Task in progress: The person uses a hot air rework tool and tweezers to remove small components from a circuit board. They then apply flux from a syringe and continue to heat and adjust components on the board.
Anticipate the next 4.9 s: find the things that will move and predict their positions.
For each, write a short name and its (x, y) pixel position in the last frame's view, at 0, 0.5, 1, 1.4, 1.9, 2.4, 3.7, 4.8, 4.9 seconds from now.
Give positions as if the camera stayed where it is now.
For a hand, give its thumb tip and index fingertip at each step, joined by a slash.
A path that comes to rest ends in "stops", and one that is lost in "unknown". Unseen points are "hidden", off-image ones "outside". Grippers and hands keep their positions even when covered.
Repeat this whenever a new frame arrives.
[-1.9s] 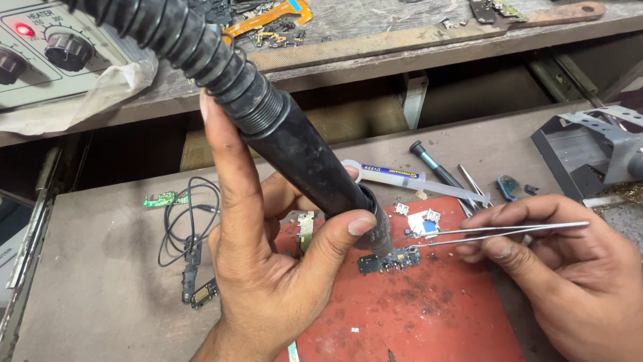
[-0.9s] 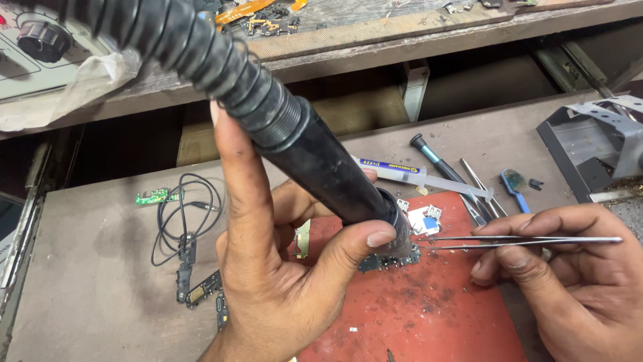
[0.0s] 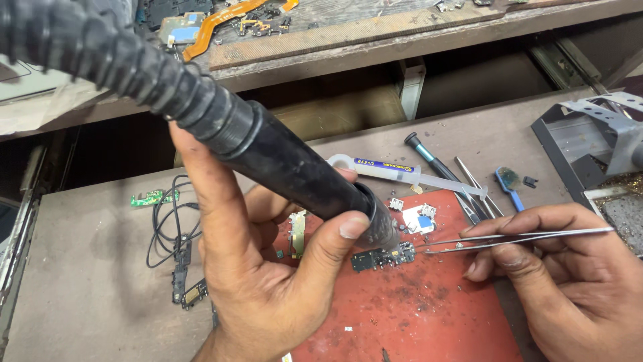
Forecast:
black hot air rework handpiece: (289, 163) (309, 180) (309, 171) (297, 164) (286, 157) (292, 163) (294, 162) (282, 160) (296, 162)
long metal tweezers: (520, 238) (512, 243) (513, 246) (508, 248) (509, 249) (509, 247) (506, 247) stops
left hand: (349, 213)/(176, 122) (367, 225)/(195, 130) (370, 222)/(203, 112) (358, 214)/(198, 111) (355, 205)/(186, 103) (355, 211)/(197, 107) (355, 213)/(204, 110) (345, 207)/(186, 118) (360, 207)/(199, 99)
right hand: (507, 246)/(512, 227) (501, 256)/(502, 234) (504, 258)/(506, 237) (499, 260)/(499, 241) stops

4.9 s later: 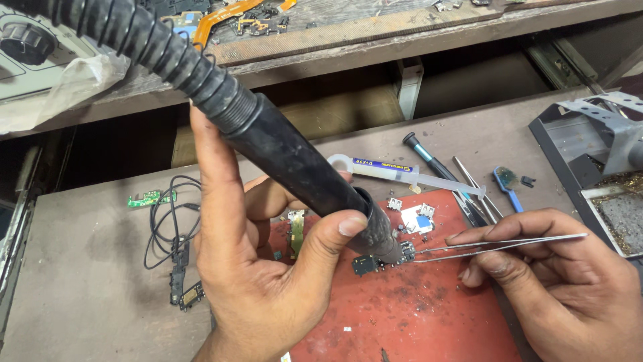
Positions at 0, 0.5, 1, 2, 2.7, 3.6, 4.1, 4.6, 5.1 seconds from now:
black hot air rework handpiece: (290, 159) (273, 154) (272, 154) (281, 161) (287, 159) (274, 157) stops
long metal tweezers: (500, 245) (476, 266) (471, 255) (509, 237) (506, 238) (513, 221) (518, 221) (509, 223) (522, 216)
small dark circuit board: (384, 260) (384, 260) (388, 251) (399, 244) stops
white shield plate with blue square: (417, 219) (417, 219) (417, 219) (417, 219) (417, 219) (418, 212) (425, 201) stops
silver micro USB connector: (426, 210) (426, 210) (426, 210) (426, 210) (426, 210) (427, 202) (427, 185) stops
left hand: (355, 204)/(192, 97) (339, 197)/(171, 101) (335, 197)/(173, 105) (343, 205)/(185, 122) (349, 204)/(192, 120) (340, 205)/(177, 127) (340, 202)/(181, 124) (347, 197)/(183, 110) (343, 201)/(181, 120)
right hand: (494, 259)/(494, 238) (474, 273)/(474, 260) (461, 264)/(468, 254) (499, 242)/(509, 229) (496, 246)/(501, 238) (497, 229)/(506, 217) (499, 227)/(508, 217) (489, 232)/(499, 219) (501, 223)/(513, 212)

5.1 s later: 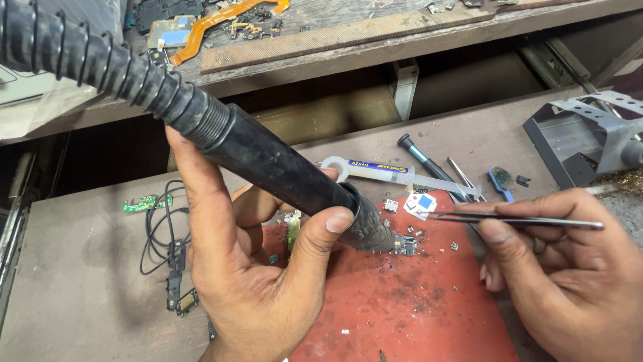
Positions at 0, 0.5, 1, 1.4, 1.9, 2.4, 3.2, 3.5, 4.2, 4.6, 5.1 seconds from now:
long metal tweezers: (516, 219) (519, 225) (538, 223) (550, 266) (547, 253) (548, 261) (548, 241) (543, 212) (528, 220) (551, 223) (548, 242)
tiny dark round component: hidden hidden (455, 269) (455, 269) (449, 277) (449, 275) (449, 247) (443, 206) stops
left hand: (337, 207)/(174, 128) (339, 203)/(172, 115) (337, 201)/(169, 113) (334, 208)/(172, 130) (339, 202)/(171, 114) (339, 201)/(173, 118) (345, 201)/(178, 113) (343, 208)/(184, 122) stops
right hand: (496, 226)/(507, 215) (501, 232)/(514, 221) (524, 229)/(546, 212) (550, 261)/(556, 255) (526, 249)/(536, 247) (533, 255)/(546, 250) (530, 232)/(544, 223) (520, 212)/(535, 200) (507, 218)/(521, 209) (526, 217)/(544, 207) (530, 233)/(545, 221)

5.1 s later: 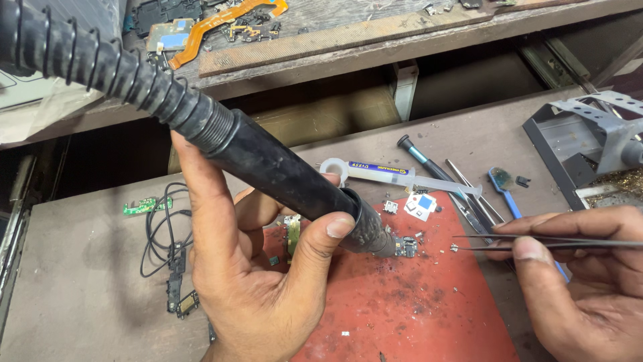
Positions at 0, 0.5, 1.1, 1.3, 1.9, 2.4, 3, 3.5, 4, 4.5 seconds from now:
long metal tweezers: (548, 242) (550, 242) (541, 228) (522, 242) (520, 238) (540, 235) (519, 235) (504, 244) (495, 248) (495, 250)
tiny silver square component: (454, 247) (453, 239) (446, 211) stops
right hand: (529, 234)/(544, 221) (523, 233)/(544, 221) (518, 230)/(533, 215) (505, 246)/(510, 231) (500, 243)/(507, 228) (515, 234)/(532, 217) (504, 242)/(513, 218) (488, 254)/(487, 235) (483, 254)/(479, 234) (477, 257)/(480, 237)

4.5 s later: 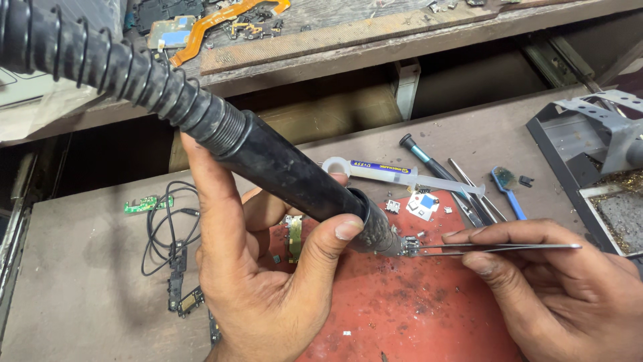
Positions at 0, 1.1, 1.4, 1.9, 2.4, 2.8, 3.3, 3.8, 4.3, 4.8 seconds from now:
black hot air rework handpiece: (286, 170) (272, 167) (270, 167) (279, 171) (282, 171) (293, 177) (296, 177) (297, 177) (295, 176) (287, 172)
long metal tweezers: (497, 248) (544, 229) (546, 230) (521, 208) (519, 218) (516, 228) (514, 230) (510, 230) (542, 222) (547, 220)
left hand: (347, 211)/(185, 128) (349, 203)/(171, 118) (340, 211)/(168, 133) (346, 218)/(180, 140) (349, 217)/(182, 133) (360, 223)/(191, 136) (363, 224)/(198, 132) (360, 225)/(200, 139) (360, 224)/(196, 133) (355, 220)/(185, 135)
right hand: (480, 256)/(482, 235) (523, 231)/(525, 218) (539, 235)/(557, 220) (509, 217)/(517, 199) (513, 228)/(520, 209) (505, 237)/(508, 220) (503, 240)/(506, 223) (502, 240)/(505, 223) (526, 226)/(541, 206) (533, 222)/(550, 204)

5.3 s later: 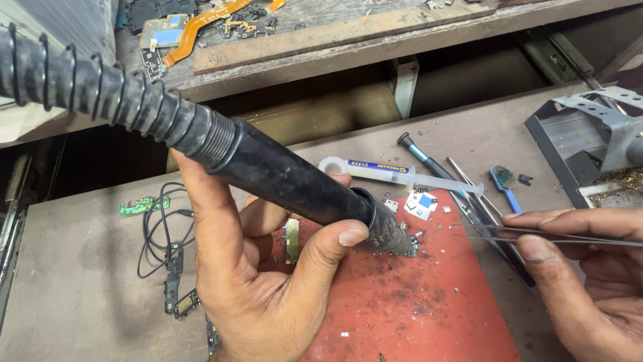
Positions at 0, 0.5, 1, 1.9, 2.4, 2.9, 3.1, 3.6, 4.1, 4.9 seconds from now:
long metal tweezers: (548, 237) (541, 222) (515, 226) (512, 230) (510, 228) (514, 228) (512, 228) (510, 232) stops
left hand: (351, 227)/(184, 146) (349, 216)/(174, 135) (341, 217)/(168, 142) (346, 217)/(177, 138) (343, 223)/(182, 146) (350, 213)/(179, 125) (347, 217)/(183, 134) (346, 221)/(181, 139) (347, 217)/(180, 133) (347, 217)/(180, 133)
right hand: (530, 236)/(547, 214) (519, 224)/(535, 203) (506, 234)/(513, 217) (502, 238)/(508, 219) (500, 238)/(506, 219) (501, 237)/(510, 220) (501, 237)/(508, 218) (498, 239)/(504, 223) stops

